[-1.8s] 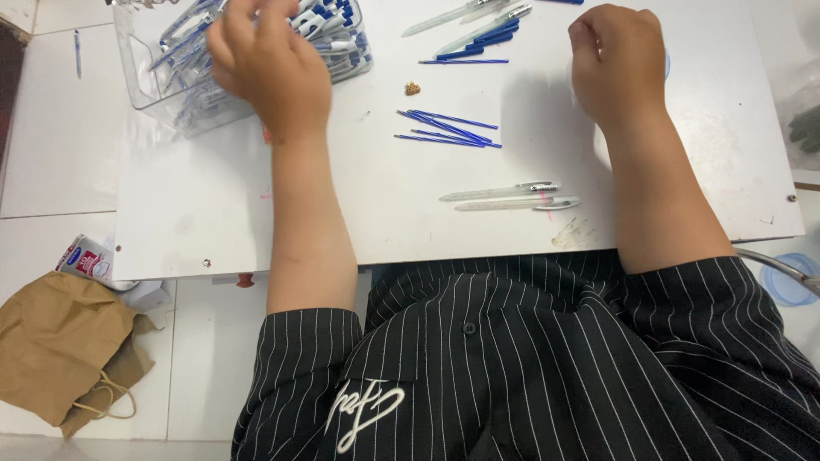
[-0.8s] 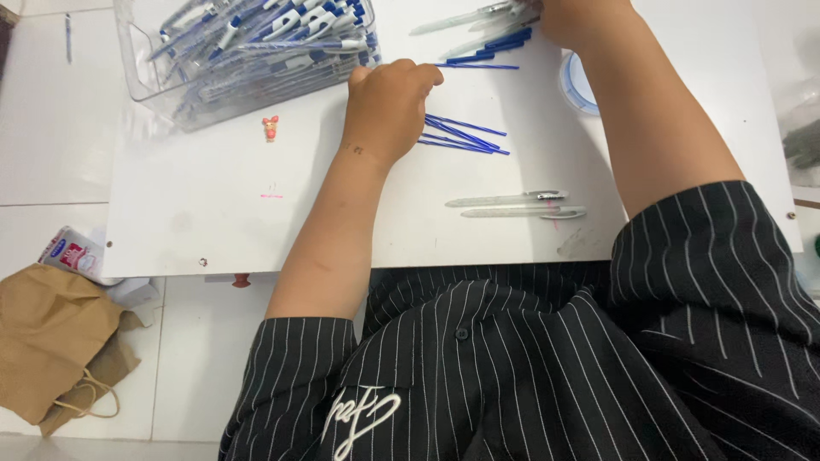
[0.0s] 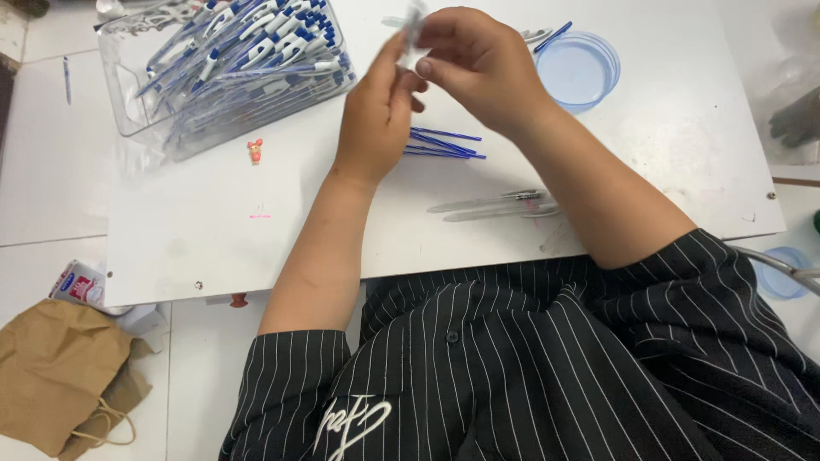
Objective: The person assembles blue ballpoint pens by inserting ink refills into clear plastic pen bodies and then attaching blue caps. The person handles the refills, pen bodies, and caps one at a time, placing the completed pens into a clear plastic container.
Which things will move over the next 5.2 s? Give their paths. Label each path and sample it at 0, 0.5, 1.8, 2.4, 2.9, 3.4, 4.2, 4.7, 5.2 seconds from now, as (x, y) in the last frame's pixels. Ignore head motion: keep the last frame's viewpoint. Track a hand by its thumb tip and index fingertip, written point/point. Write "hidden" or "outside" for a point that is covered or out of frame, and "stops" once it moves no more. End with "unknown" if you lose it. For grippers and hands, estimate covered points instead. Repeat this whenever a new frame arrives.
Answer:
clear pen body with white clip: (410, 38) (431, 55) (435, 60) (439, 59) (464, 69) (471, 80) (440, 59) (422, 61) (425, 66)
thin blue ink refill: (447, 133) (447, 133) (447, 133) (447, 133) (447, 133) (447, 133) (443, 125) (504, 32) (495, 42)
left hand: (407, 68)/(414, 27) (406, 89)/(421, 56) (415, 92)/(425, 71) (422, 93)/(432, 65) (445, 101)/(456, 71) (446, 111)/(462, 86) (418, 79)/(424, 75) (402, 81)/(411, 63) (403, 85)/(412, 67)
right hand: (424, 64)/(425, 29) (604, 54)/(588, 41) (554, 86)/(542, 86) (551, 57)/(538, 44) (521, 41)/(519, 48) (508, 45)/(506, 46) (478, 110)/(476, 118) (559, 24)/(547, 27) (555, 24)/(546, 28)

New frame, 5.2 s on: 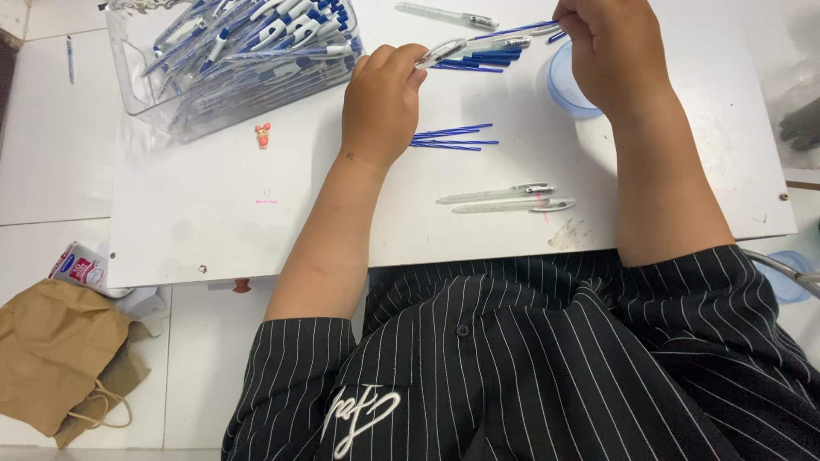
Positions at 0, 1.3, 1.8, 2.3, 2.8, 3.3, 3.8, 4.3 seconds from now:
clear pen body with white clip: (438, 54) (453, 69) (455, 66) (459, 79) (465, 90) (465, 77) (464, 72) (287, 34)
blue tubular pen cap: hidden (494, 75) (500, 50) (496, 68) (489, 86) (498, 66) (498, 61) hidden
blue tubular pen cap: hidden (477, 80) (494, 102) stops
left hand: (415, 73)/(425, 55) (433, 86)/(437, 75) (434, 84)/(441, 71) (439, 92)/(447, 81) (449, 102)/(457, 89) (442, 93)/(450, 82) (441, 87)/(445, 74) (268, 67)/(278, 37)
right hand: (573, 15)/(564, 19) (506, 80)/(511, 71) (527, 54)/(522, 53) (510, 61)/(509, 63) (499, 80)/(494, 79) (509, 66)/(504, 64) (507, 55)/(504, 60) (557, 32)/(550, 47)

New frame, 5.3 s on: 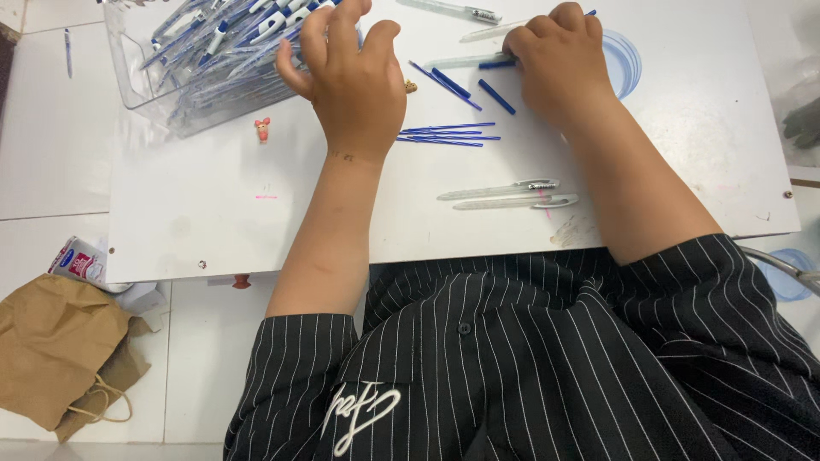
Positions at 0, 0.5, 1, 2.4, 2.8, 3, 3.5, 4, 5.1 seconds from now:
clear pen body with white clip: (471, 60) (469, 62) (427, 52) (422, 60) (424, 65) (426, 67) (426, 69) (455, 85) (441, 54)
thin blue ink refill: (446, 85) (446, 85) (443, 86) (491, 46) (486, 52) (489, 51) (491, 50) (475, 74) hidden
blue tubular pen cap: (451, 82) (451, 82) (451, 82) (451, 82) (451, 82) (451, 82) (451, 82) (451, 82) (491, 38)
left hand: (366, 52)/(393, 41) (456, 86)/(463, 42) (398, 77)/(425, 51) (387, 87)/(422, 59) (386, 90)/(423, 68) (384, 93)/(426, 70) (384, 95)/(425, 73) (446, 99)/(458, 73) (431, 67)/(434, 64)
right hand: (531, 59)/(515, 53) (480, 63)/(478, 54) (472, 95)/(474, 90) (567, 38)/(551, 45) (566, 43)/(542, 48) (573, 42)/(544, 47) (572, 35)/(553, 40) (488, 69)/(482, 46) (530, 33)/(520, 33)

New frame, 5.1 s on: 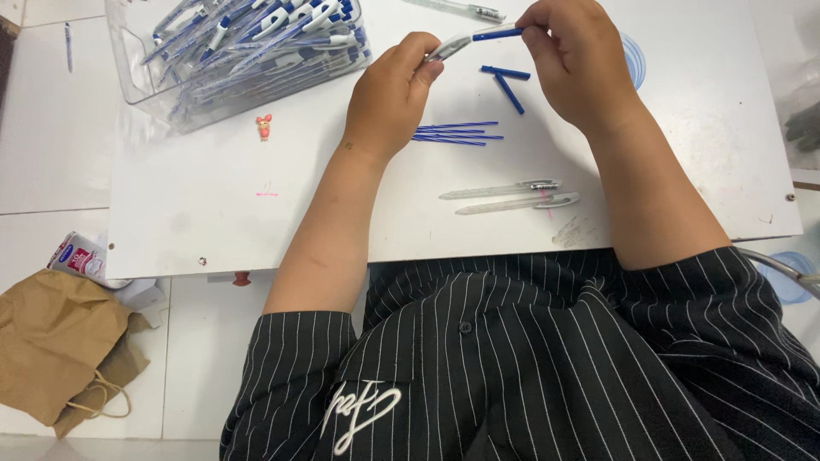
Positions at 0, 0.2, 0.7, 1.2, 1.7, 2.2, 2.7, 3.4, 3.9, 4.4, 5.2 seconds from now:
clear pen body with white clip: (445, 51) (448, 57) (448, 63) (449, 58) (453, 65) (462, 68) (464, 68) (468, 72) (462, 47) (294, 22) hidden
blue tubular pen cap: (497, 35) (498, 43) (503, 37) (501, 42) (504, 42) (500, 53) (499, 54) (496, 63) (495, 30) hidden hidden
left hand: (434, 65)/(437, 61) (437, 71)/(437, 67) (439, 73)/(439, 74) (437, 71)/(437, 73) (443, 81)/(443, 78) (439, 85)/(432, 90) (444, 87)/(438, 94) (448, 88)/(447, 98) (428, 68)/(433, 57) (259, 44)/(276, 15) (454, 99)/(455, 60)
right hand: (534, 31)/(523, 32) (532, 33)/(523, 35) (542, 29)/(530, 27) (537, 33)/(527, 31) (534, 36)/(525, 34) (523, 45)/(513, 45) (517, 48)/(509, 49) (502, 62)/(504, 64) (526, 31)/(515, 33) (574, 12)/(570, 23) (534, 40)/(532, 7)

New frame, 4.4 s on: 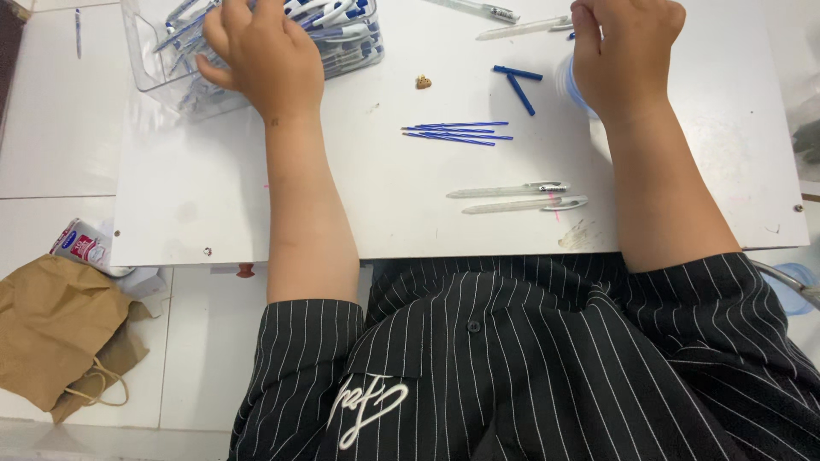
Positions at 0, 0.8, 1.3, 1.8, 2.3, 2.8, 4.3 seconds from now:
clear pen body with white clip: (525, 28) (520, 30) (512, 41) (483, 58) (460, 50) (465, 52) (470, 55)
left hand: (272, 36)/(290, 8) (465, 98)/(468, 59) (447, 80)/(448, 59) (420, 76)/(449, 66) (430, 70)/(443, 54) (438, 75)/(445, 58) (434, 72)/(435, 80)
right hand: (588, 15)/(584, 26) (547, 41)/(546, 8) (542, 41)/(539, 38) (490, 67)/(499, 46) (504, 64)/(508, 44) (507, 87)/(521, 81) (490, 118)/(491, 111)

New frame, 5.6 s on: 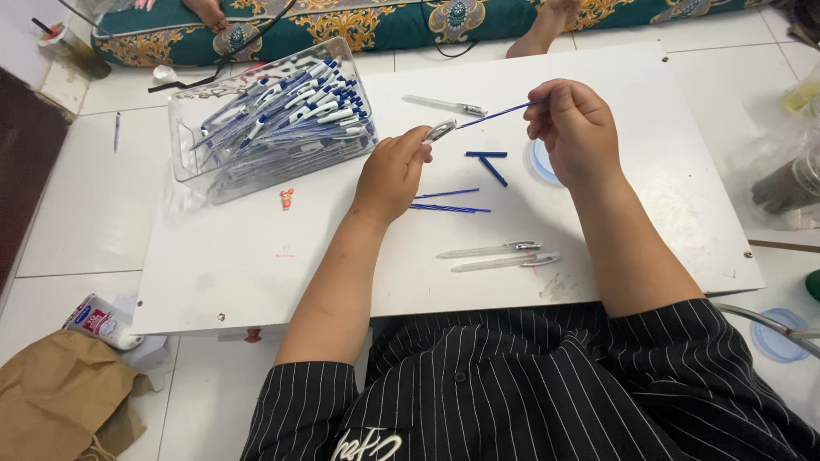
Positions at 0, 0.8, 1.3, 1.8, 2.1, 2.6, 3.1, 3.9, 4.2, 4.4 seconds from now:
clear pen body with white clip: (436, 133) (449, 153) (441, 157) (444, 183) (451, 185) (447, 172) (442, 163) (441, 162) (447, 165) (445, 157)
thin blue ink refill: (497, 114) (477, 144) hidden hidden hidden hidden hidden hidden hidden hidden
left hand: (421, 151)/(435, 136) (442, 159)/(450, 148) (441, 179)/(441, 161) (434, 195)/(429, 194) (440, 194)/(441, 193) (444, 187)/(433, 184) (436, 166)/(438, 160) (430, 165)/(432, 160) (435, 168)/(435, 163) (431, 161)/(430, 156)
right hand: (557, 84)/(533, 96) (483, 136)/(482, 122) (522, 104)/(520, 100) (517, 117)/(512, 120) (514, 120)/(507, 121) (519, 118)/(513, 119) (491, 169)/(487, 157) (475, 191)/(479, 184) stops

